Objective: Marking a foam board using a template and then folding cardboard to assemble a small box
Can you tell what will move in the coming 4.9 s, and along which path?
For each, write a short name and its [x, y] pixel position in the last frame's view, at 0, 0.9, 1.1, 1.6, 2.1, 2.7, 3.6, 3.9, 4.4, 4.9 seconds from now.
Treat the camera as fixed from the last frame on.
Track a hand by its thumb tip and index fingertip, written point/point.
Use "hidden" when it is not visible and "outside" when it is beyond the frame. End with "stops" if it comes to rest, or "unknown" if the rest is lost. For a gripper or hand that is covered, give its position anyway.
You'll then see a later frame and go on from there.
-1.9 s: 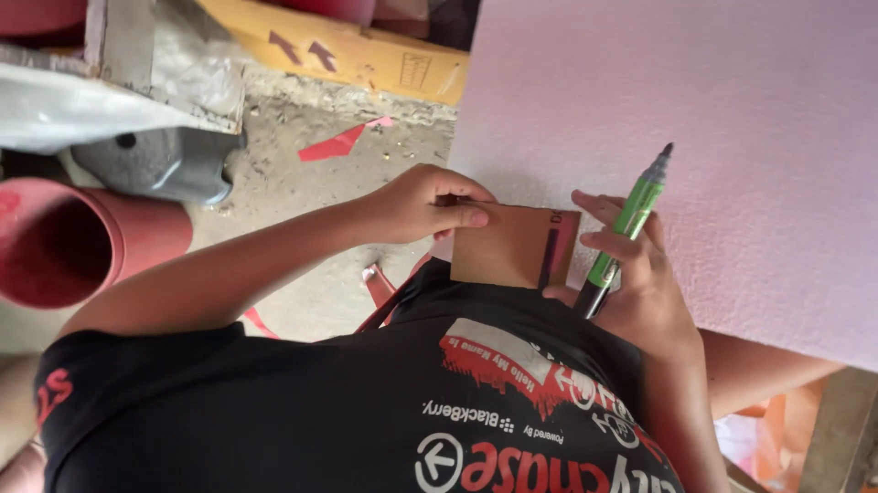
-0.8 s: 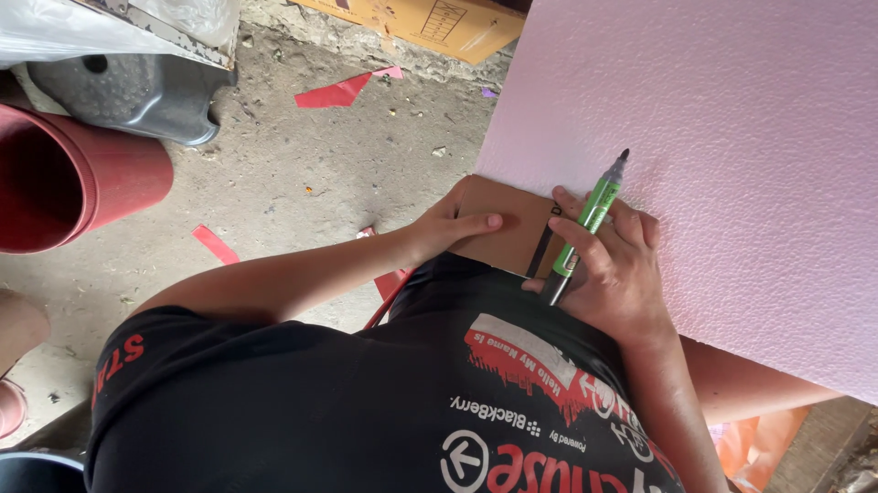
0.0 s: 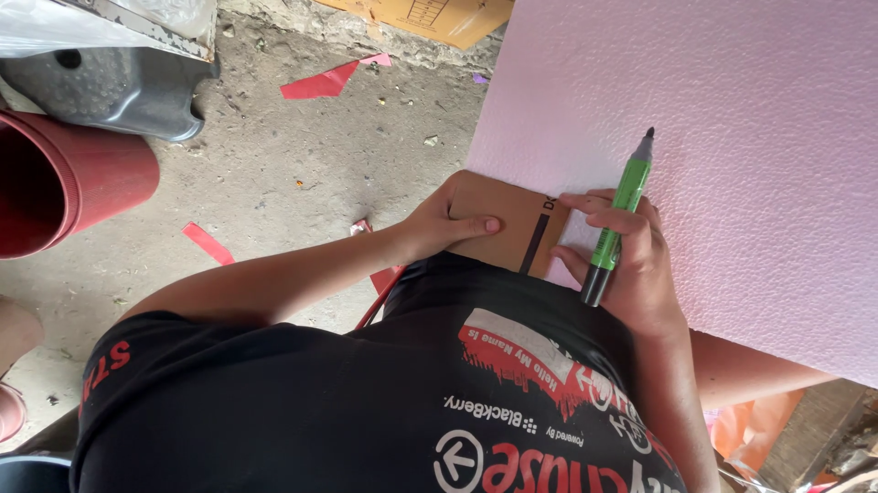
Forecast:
left hand: [512, 224]/[499, 186] [516, 236]/[500, 192] [512, 231]/[498, 193] [457, 209]/[474, 182] [462, 210]/[476, 184] [461, 208]/[475, 184] [460, 209]/[477, 180] [459, 209]/[477, 180] [473, 196]/[481, 184] [517, 213]/[495, 187]

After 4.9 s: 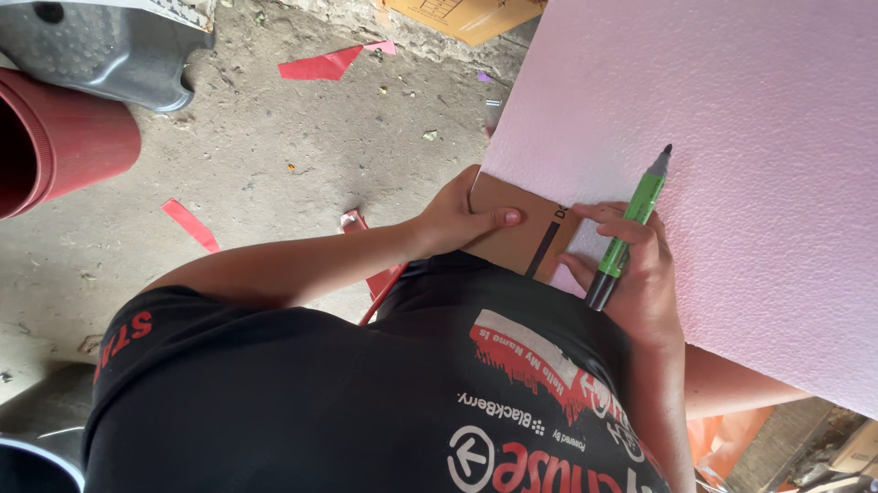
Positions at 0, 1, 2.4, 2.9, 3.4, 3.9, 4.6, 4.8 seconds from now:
green marker: [630, 227] [707, 235] [613, 225] [594, 228] [596, 236] [597, 235] [601, 245] [602, 245]
left hand: [528, 218]/[504, 190] [517, 212]/[503, 184] [517, 211]/[502, 188] [518, 211]/[501, 191] [520, 210]/[506, 186] [521, 211]/[508, 184] [525, 211]/[506, 185] [524, 210]/[497, 166]
right hand: [560, 254]/[602, 234] [749, 263]/[711, 212] [549, 282]/[589, 223] [539, 287]/[575, 230] [544, 275]/[577, 236] [544, 276]/[579, 236] [544, 279]/[582, 243] [546, 281]/[584, 246]

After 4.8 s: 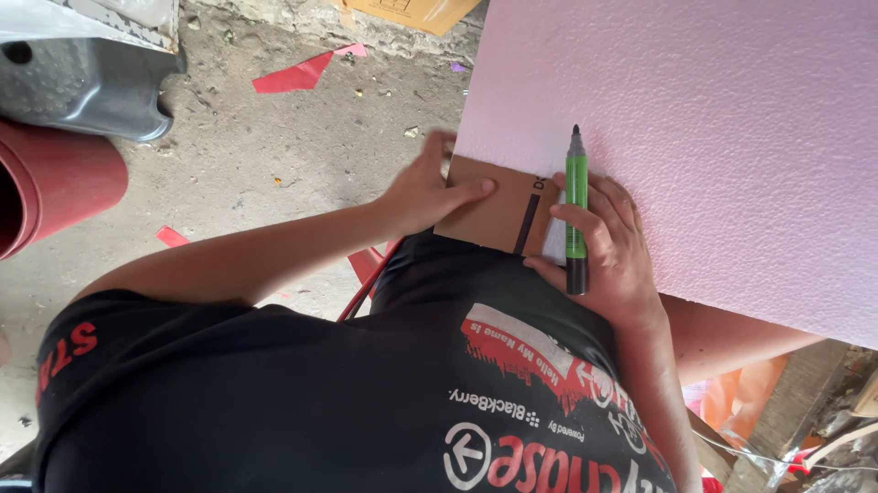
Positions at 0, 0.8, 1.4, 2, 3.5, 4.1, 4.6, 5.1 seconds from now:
small cardboard square with black stripe: [498, 207] [741, 232] [739, 302] [808, 256] [717, 249] [714, 270] [695, 304] [667, 331]
green marker: [576, 210] [833, 387] [809, 405] [816, 394] [872, 489] [838, 453] [874, 484] [874, 484]
left hand: [495, 185]/[466, 146] [714, 210]/[695, 190] [717, 292]/[691, 266] [797, 273]/[786, 224] [706, 264]/[725, 206] [694, 278]/[718, 238] [683, 310]/[688, 281] [666, 324]/[659, 300]
right hand: [526, 254]/[557, 212] [755, 363]/[825, 386] [777, 395]/[802, 399] [769, 380]/[815, 392] [838, 458]/outside [828, 487]/[871, 460] outside outside

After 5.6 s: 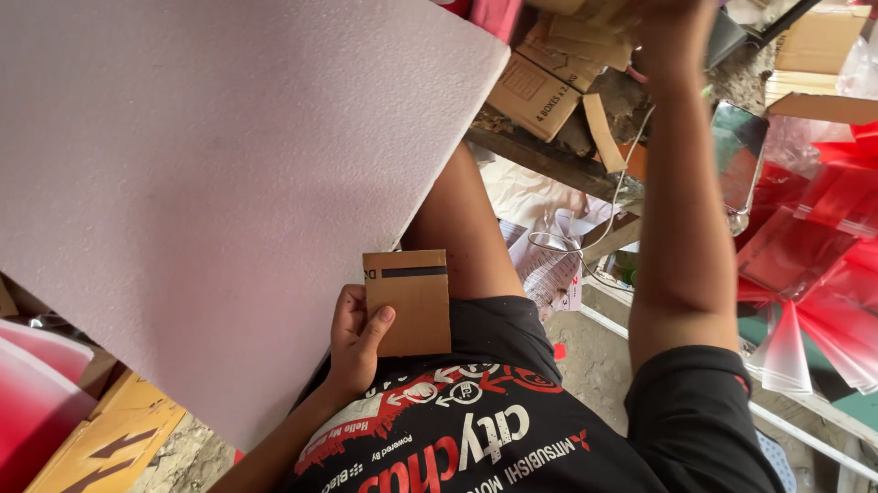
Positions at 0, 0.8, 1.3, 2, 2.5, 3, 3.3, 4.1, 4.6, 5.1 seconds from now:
small cardboard square with black stripe: [407, 303] [415, 293] [412, 296] [323, 287] [273, 284] [288, 282] [273, 292] [383, 297] [383, 305] [382, 296]
long creased cardboard strip with barcode: [535, 93] [552, 45] [570, 54] [598, 69] [358, 249] [359, 214] [390, 184] [457, 139] [429, 151] [378, 167]
wide folded cardboard scrap: [587, 27] [567, 11] stops
left hand: [388, 311]/[378, 304] [393, 303]/[384, 297] [396, 303]/[384, 302] [304, 309]/[276, 301] [247, 290]/[247, 267] [261, 289]/[262, 270] [258, 300]/[238, 282] [372, 294]/[339, 249] [385, 293]/[368, 239] [382, 276]/[357, 231]
right hand: [619, 13]/[603, 15] [566, 74]/[563, 72] unknown

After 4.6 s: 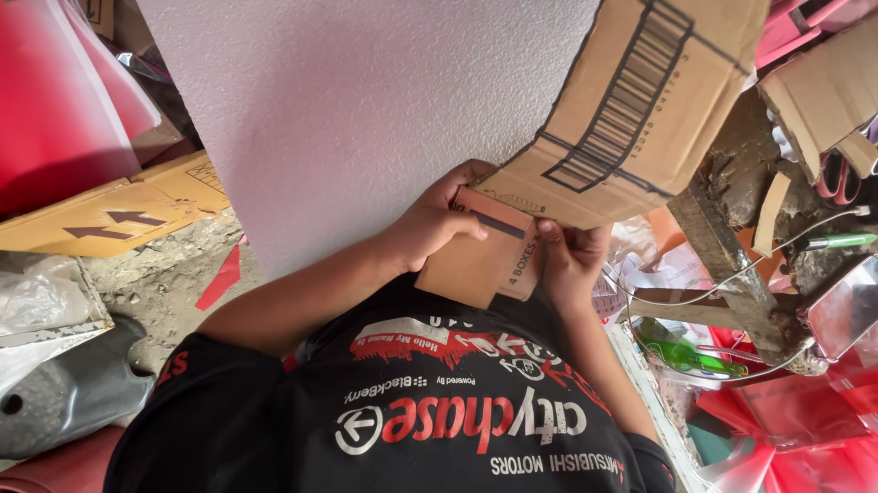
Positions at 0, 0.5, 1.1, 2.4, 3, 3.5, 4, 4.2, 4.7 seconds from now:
small cardboard square with black stripe: [475, 251] [483, 243] [516, 250] [534, 269] [513, 292] [517, 275] [524, 283] [517, 279] [542, 214]
long creased cardboard strip with barcode: [617, 137] [564, 122] [558, 140] [562, 158] [569, 165] [585, 160] [570, 157] [567, 158] [536, 158]
left hand: [485, 242]/[500, 182] [491, 224]/[497, 169] [492, 238]/[532, 167] [491, 352]/[501, 207] [485, 356]/[499, 213] [487, 359]/[491, 217] [487, 366]/[499, 216] [485, 368]/[490, 212] [459, 349]/[445, 194]
right hand: [547, 220]/[569, 204] [457, 303]/[488, 251] [489, 310]/[513, 263] [514, 342]/[532, 302] [526, 310]/[543, 242] [531, 286]/[568, 231] [546, 281]/[578, 232] [537, 279]/[569, 228] [555, 228]/[571, 203]

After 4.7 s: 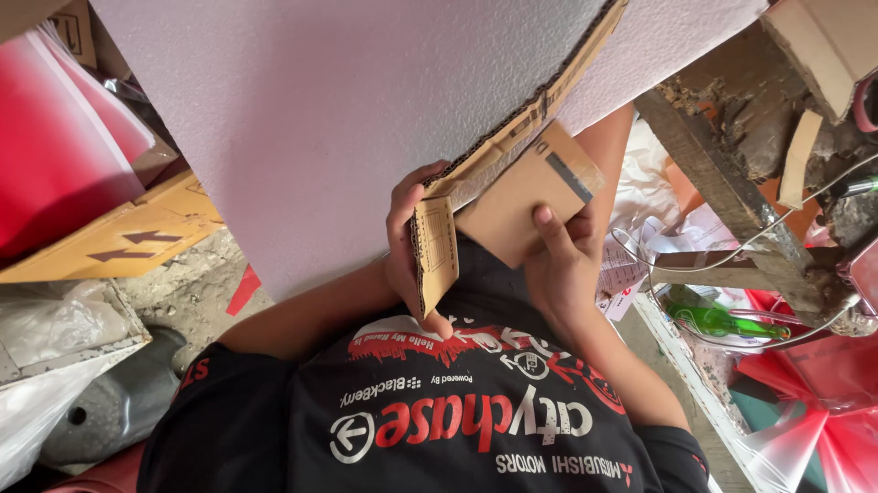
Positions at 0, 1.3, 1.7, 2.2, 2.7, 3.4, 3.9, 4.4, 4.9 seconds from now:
small cardboard square with black stripe: [530, 194] [501, 212] [468, 237] [458, 275] [461, 274] [452, 288] [441, 285] [444, 277] [565, 284]
long creased cardboard strip with barcode: [508, 137] [441, 148] [424, 153] [413, 189] [423, 195] [521, 212] [506, 205] [457, 200] [571, 221]
left hand: [451, 344]/[414, 189] [429, 309]/[410, 151] [383, 232]/[414, 123] [395, 365]/[387, 203] [408, 346]/[399, 205] [401, 300]/[441, 212] [402, 261]/[441, 213] [388, 256]/[420, 202] [467, 351]/[456, 251]
right hand: [544, 208]/[560, 179] [502, 207]/[523, 141] [470, 237]/[480, 194] [461, 276]/[475, 246] [469, 276]/[483, 239] [465, 289]/[476, 217] [578, 264]/[580, 249] [508, 321]/[507, 273] [604, 242]/[592, 222]

